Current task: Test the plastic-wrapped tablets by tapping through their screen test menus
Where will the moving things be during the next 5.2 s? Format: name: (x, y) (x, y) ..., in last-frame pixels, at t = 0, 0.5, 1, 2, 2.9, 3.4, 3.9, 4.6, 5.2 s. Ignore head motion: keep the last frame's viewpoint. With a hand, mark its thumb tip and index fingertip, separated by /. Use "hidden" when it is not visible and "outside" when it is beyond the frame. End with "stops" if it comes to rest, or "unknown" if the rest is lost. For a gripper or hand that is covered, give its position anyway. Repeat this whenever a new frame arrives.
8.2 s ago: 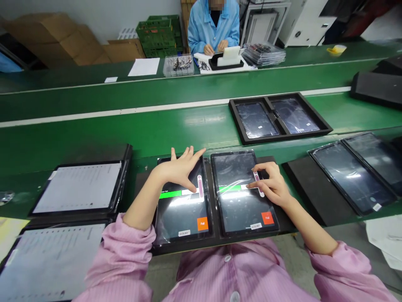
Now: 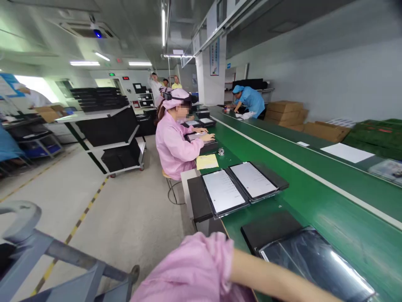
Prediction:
plastic-wrapped tablet: (314, 267) (314, 267) (314, 267) (303, 257) (319, 254) stops
black foam tray: (273, 231) (273, 231) (273, 231) (325, 295) (348, 300) stops

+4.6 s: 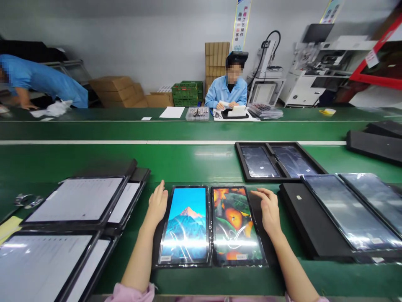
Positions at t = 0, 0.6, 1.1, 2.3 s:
left hand: (163, 190)/(163, 180) (164, 186)/(171, 183) (164, 192)/(171, 188) (168, 195)/(173, 187)
right hand: (263, 202)/(250, 194) (242, 207)/(232, 196) (259, 194)/(249, 192) (234, 245)/(227, 215)

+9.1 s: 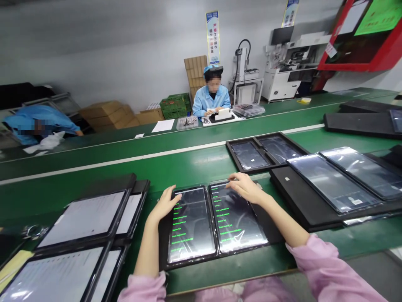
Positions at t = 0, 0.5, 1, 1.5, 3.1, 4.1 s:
left hand: (180, 195)/(177, 188) (178, 217)/(180, 188) (187, 191)/(189, 191) (202, 194)/(204, 192) (195, 191)/(195, 190) (192, 201)/(196, 192)
right hand: (231, 186)/(226, 191) (228, 206)/(225, 215) (234, 178)/(232, 179) (228, 188)/(229, 186) unknown

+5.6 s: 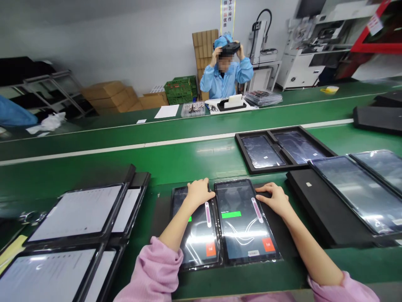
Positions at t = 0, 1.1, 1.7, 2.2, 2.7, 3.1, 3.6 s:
left hand: (211, 194)/(208, 188) (179, 187)/(178, 191) (181, 185)/(179, 187) (162, 201)/(164, 198) (168, 195)/(157, 190) (173, 182)/(179, 183) (171, 179)/(175, 185)
right hand: (256, 196)/(254, 192) (248, 193)/(248, 178) (249, 188)/(248, 178) (253, 182)/(251, 175) (247, 180)/(241, 179) (251, 186)/(250, 189) (252, 187)/(255, 194)

